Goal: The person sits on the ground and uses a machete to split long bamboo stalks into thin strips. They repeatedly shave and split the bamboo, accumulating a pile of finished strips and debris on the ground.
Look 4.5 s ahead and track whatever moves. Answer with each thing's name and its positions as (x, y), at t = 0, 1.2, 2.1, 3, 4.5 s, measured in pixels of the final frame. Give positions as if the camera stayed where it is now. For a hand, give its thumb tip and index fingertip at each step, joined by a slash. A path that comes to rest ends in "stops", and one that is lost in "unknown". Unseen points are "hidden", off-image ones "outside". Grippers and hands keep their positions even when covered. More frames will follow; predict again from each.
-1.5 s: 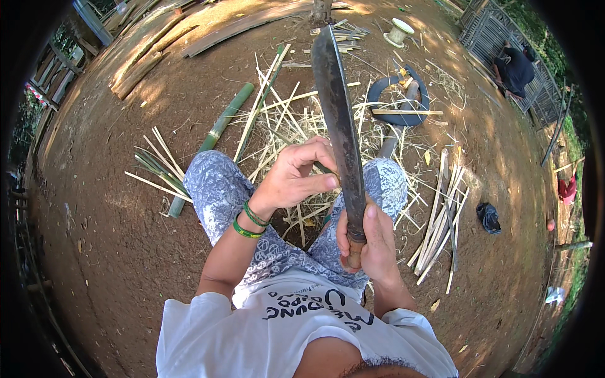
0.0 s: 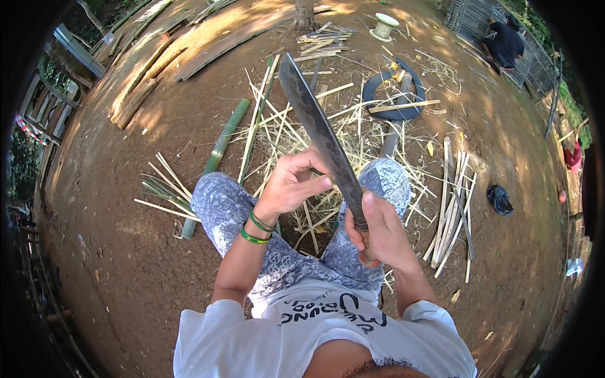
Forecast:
machete with wooden handle: (333, 156) (338, 139) (345, 124) (336, 123) (335, 116)
thin bamboo strip: (320, 173) (308, 160) (313, 148) (312, 140) (311, 131)
left hand: (331, 182)/(329, 179) (332, 164)/(331, 161) (337, 150)/(335, 150) (333, 143)/(330, 142) (328, 130)/(324, 131)
right hand: (368, 190)/(349, 217) (363, 172)/(343, 165) (370, 153)/(351, 151) (360, 149)/(341, 146) (362, 134)/(333, 139)

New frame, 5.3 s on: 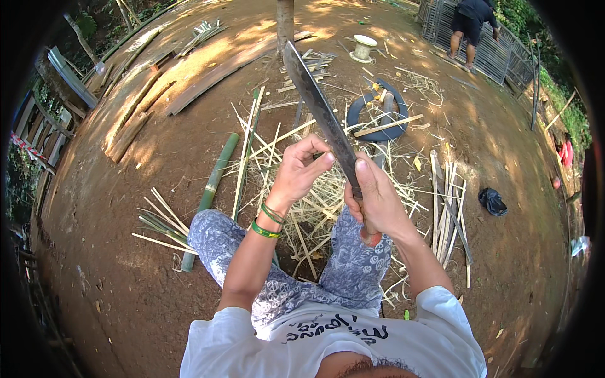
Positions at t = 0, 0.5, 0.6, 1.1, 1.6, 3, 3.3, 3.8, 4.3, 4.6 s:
machete with wooden handle: (337, 140) (342, 137) (345, 138) (350, 140) (347, 140) (317, 141) (319, 141) (326, 141) (313, 139) (308, 137)
thin bamboo strip: (320, 156) (326, 152) (325, 152) (330, 154) (327, 153) (309, 162) (312, 164) (316, 159) (317, 166) (314, 163)
left hand: (332, 154)/(327, 155) (339, 152)/(334, 154) (339, 153)/(335, 155) (342, 154)/(337, 155) (342, 153)/(338, 153) (304, 156)/(308, 161) (308, 158)/(310, 164) (314, 157)/(312, 163) (316, 174)/(317, 156) (311, 169)/(311, 155)
right hand: (359, 161)/(339, 163) (362, 156)/(343, 159) (366, 155)/(344, 161) (367, 156)/(348, 160) (366, 153)/(349, 162) (339, 164)/(320, 168) (344, 160)/(325, 171) (346, 153)/(329, 170) (332, 161)/(317, 166) (329, 164)/(313, 171)

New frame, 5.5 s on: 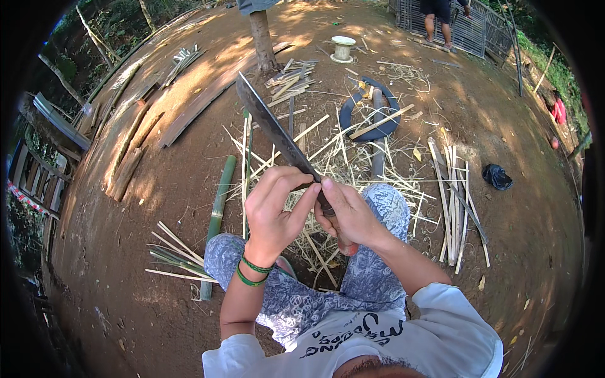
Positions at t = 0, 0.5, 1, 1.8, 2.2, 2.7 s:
machete with wooden handle: (296, 159) (270, 167) (268, 168) (244, 210) (239, 220) (237, 215)
thin bamboo strip: (313, 183) (291, 201) (287, 206) (270, 214) (253, 225) (258, 218)
left hand: (314, 187)/(306, 179) (295, 198)/(286, 189) (287, 206)/(283, 200) (273, 239)/(263, 231) (249, 253)/(237, 241) (245, 246)/(257, 244)
right hand: (326, 180)/(315, 205) (308, 191)/(295, 205) (308, 189)/(295, 207) (286, 233)/(278, 212) (268, 234)/(265, 218) (266, 233)/(267, 216)

